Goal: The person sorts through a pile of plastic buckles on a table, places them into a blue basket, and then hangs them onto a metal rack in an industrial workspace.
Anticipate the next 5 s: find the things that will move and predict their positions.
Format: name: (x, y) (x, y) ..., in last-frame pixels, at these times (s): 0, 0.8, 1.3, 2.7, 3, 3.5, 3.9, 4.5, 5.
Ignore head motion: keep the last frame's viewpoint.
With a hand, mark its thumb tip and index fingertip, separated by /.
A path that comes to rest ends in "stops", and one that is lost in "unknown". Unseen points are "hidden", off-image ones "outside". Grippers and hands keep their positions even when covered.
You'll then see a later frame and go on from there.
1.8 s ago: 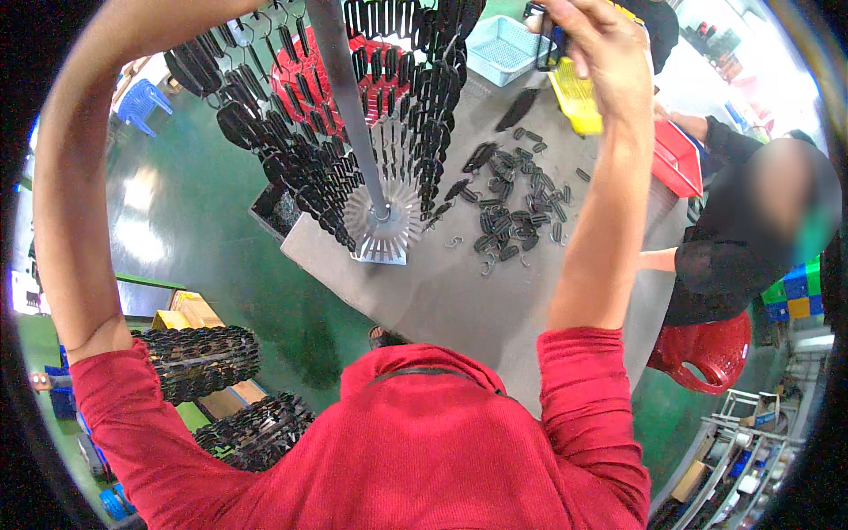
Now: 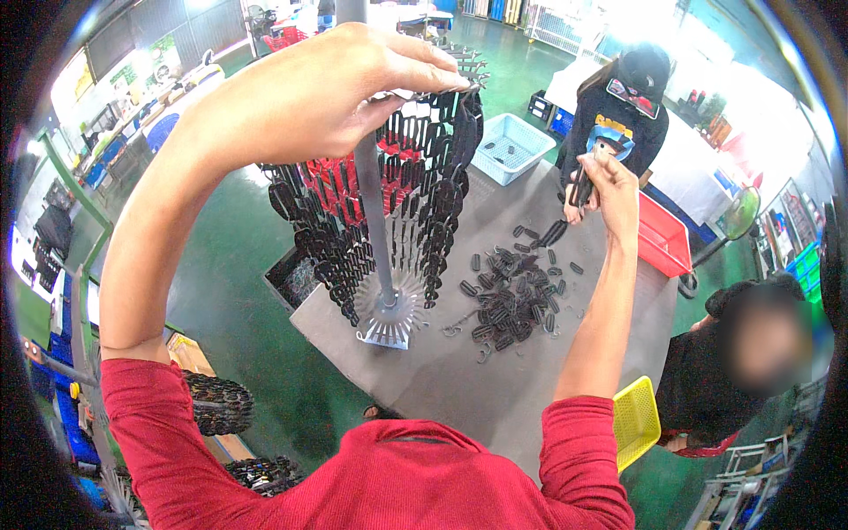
metal rack with spokes: (370, 185) (389, 193) (377, 199) (387, 227) (385, 230) (390, 222) (387, 228) (379, 227) (366, 230)
chain of black buckles: hidden (458, 220) (561, 233) hidden hidden hidden hidden hidden hidden
chain of black buckles: hidden hidden hidden (458, 224) (486, 248) hidden hidden hidden hidden
chain of black buckles: hidden hidden hidden hidden hidden hidden (456, 238) (455, 243) (549, 243)
left hand: (390, 96)/(458, 78) (417, 97)/(468, 82) (381, 97)/(462, 82) (408, 103)/(473, 84) (400, 97)/(462, 77) (397, 131)/(486, 105) (398, 179)/(486, 96) (386, 123)/(479, 104) (364, 114)/(450, 90)
right hand: (581, 162)/(576, 160) (454, 120)/(460, 113) (589, 160)/(585, 154) (472, 127)/(461, 124) (531, 147)/(511, 144) (576, 195)/(587, 181) (451, 157)/(473, 135) (461, 146)/(453, 141) (585, 185)/(587, 179)

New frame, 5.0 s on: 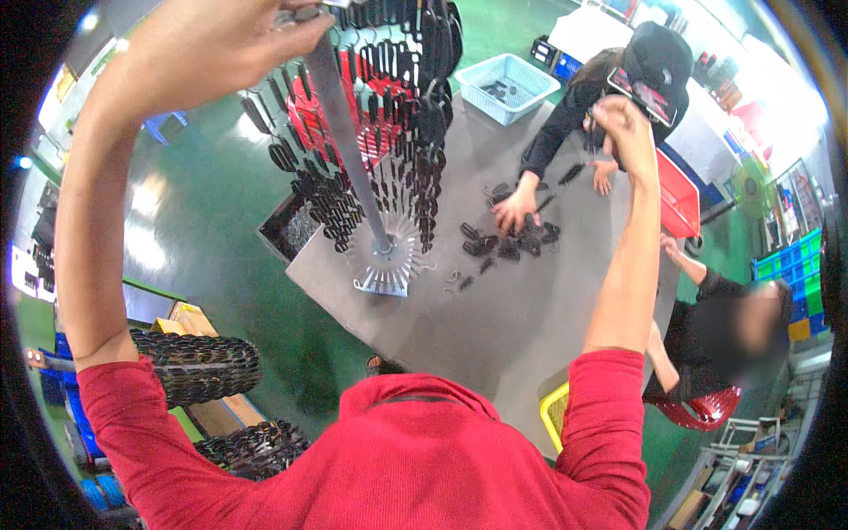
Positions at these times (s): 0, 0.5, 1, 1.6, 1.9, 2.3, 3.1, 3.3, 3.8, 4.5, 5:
metal rack with spokes: (344, 139) (332, 117) (339, 124) (349, 130) (347, 102) (337, 128) (333, 107) (338, 104) (346, 114) stops
chain of black buckles: hidden (437, 124) (442, 139) (562, 203) hidden hidden hidden hidden hidden hidden hidden
chain of black buckles: hidden hidden hidden hidden hidden (430, 140) (568, 178) hidden hidden hidden hidden
chain of black buckles: hidden hidden hidden hidden hidden hidden hidden hidden (438, 131) (539, 163) hidden
left hand: (338, 10)/outside (325, 35)/outside (347, 9)/outside outside (317, 1)/outside (356, 33)/outside (337, 13)/outside (344, 18)/outside (367, 16)/outside (347, 17)/outside (341, 21)/outside
right hand: (608, 117)/(609, 113) (460, 48)/(473, 26) (447, 29)/(434, 34) (587, 152)/(591, 147) (543, 85)/(554, 63) (426, 35)/(433, 32) (592, 111)/(592, 109) (583, 141)/(595, 124) (434, 34)/(451, 20) (578, 78)/(571, 74) (532, 88)/(547, 67)

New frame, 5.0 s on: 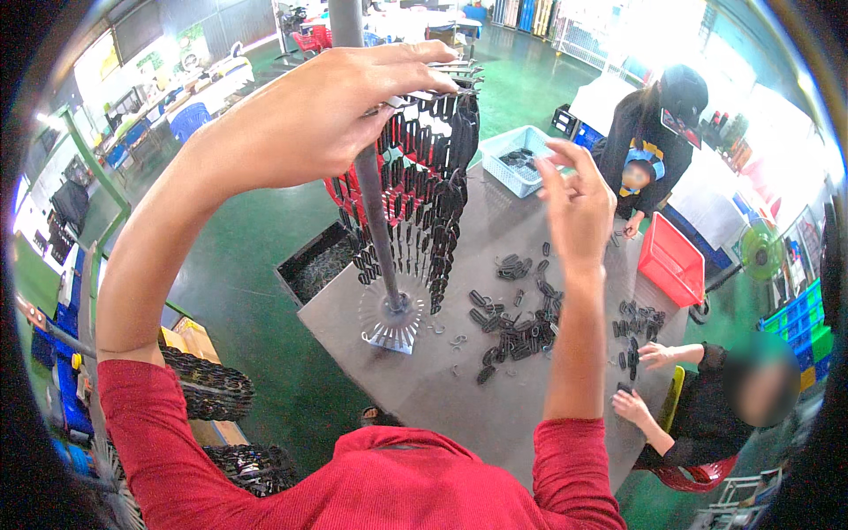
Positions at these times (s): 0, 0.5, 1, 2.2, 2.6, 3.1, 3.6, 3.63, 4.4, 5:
metal rack with spokes: (372, 196) (367, 196) (355, 184) (378, 210) (363, 219) (356, 201) (352, 199) (353, 200) (360, 201) (356, 209)
chain of black buckles: hidden (444, 219) (545, 240) hidden hidden hidden hidden hidden hidden hidden
chain of black buckles: hidden hidden hidden (476, 229) (545, 264) hidden hidden hidden hidden hidden
chain of black buckles: hidden hidden hidden hidden hidden (435, 229) (449, 226) (456, 229) hidden hidden
chain of black buckles: hidden hidden hidden hidden hidden hidden hidden hidden (444, 222) (473, 238)
left hand: (377, 106)/(449, 85) (392, 108)/(447, 79) (369, 89)/(437, 72) (386, 86)/(456, 70) (344, 91)/(412, 64) (373, 127)/(430, 70) (371, 103)/(432, 75) (369, 101)/(430, 72) (370, 126)/(455, 63) (376, 113)/(444, 84)
right hand: (536, 171)/(551, 150) (446, 117)/(455, 106) (577, 162)/(571, 161) (492, 123)/(477, 128) (574, 206)/(585, 192) (422, 122)/(435, 104) (465, 135)/(457, 127) (475, 137)/(467, 129) (445, 139)/(458, 113) (509, 145)/(493, 143)

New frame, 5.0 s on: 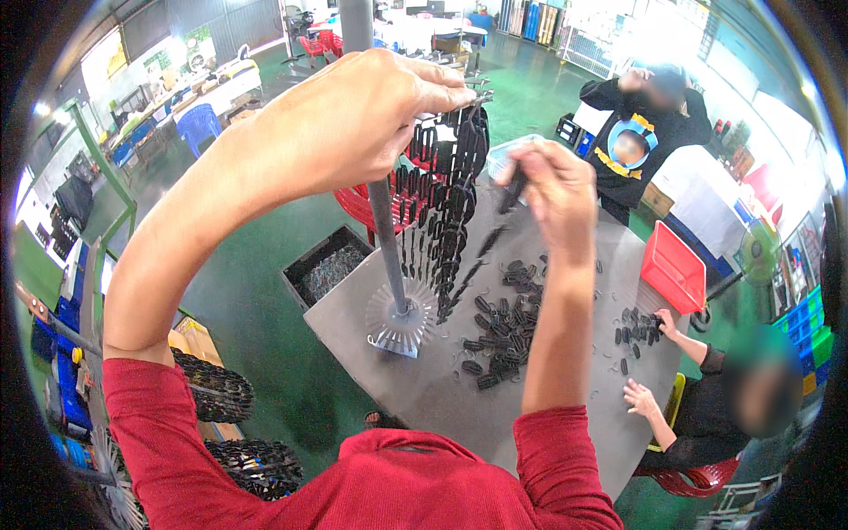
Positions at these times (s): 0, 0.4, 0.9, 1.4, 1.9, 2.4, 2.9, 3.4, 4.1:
metal rack with spokes: (382, 209) (388, 197) (404, 211) (387, 217) (376, 210) (377, 204) (374, 206) (381, 204) (385, 205)
chain of black buckles: hidden hidden (462, 235) (542, 245) hidden hidden hidden hidden hidden
chain of black buckles: hidden hidden hidden hidden hidden (452, 220) (552, 252) hidden hidden
left hand: (403, 117)/(469, 93) (400, 109)/(471, 84) (413, 112)/(470, 89) (380, 96)/(441, 76) (372, 101)/(434, 81) (409, 117)/(451, 93) (396, 106)/(459, 91) (395, 111)/(459, 92) (405, 119)/(449, 95)
right hand: (526, 153)/(510, 150) (584, 214)/(595, 202) (457, 131)/(465, 120) (569, 163)/(556, 161) (524, 164)/(538, 138) (458, 129)/(457, 125) (582, 185)/(576, 184) (491, 149)/(501, 133) (466, 132)/(466, 128)

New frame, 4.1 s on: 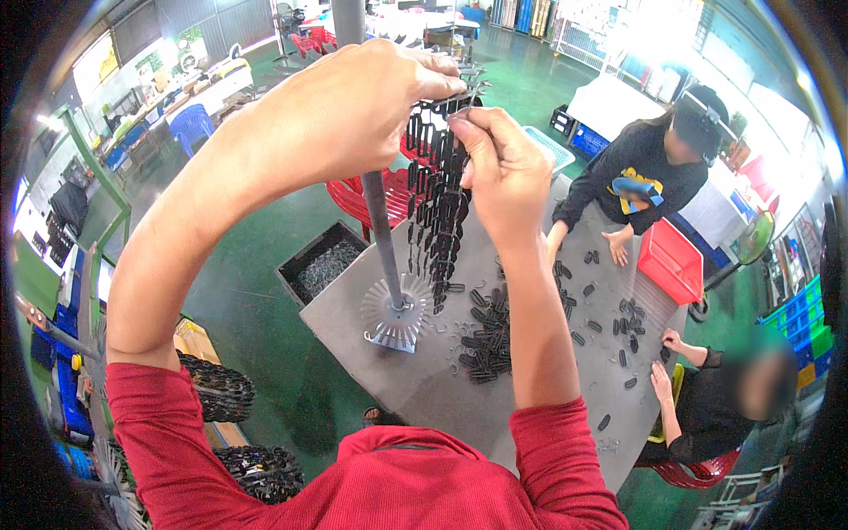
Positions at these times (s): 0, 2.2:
right hand: (458, 124)/(459, 119) (478, 133)/(462, 135)

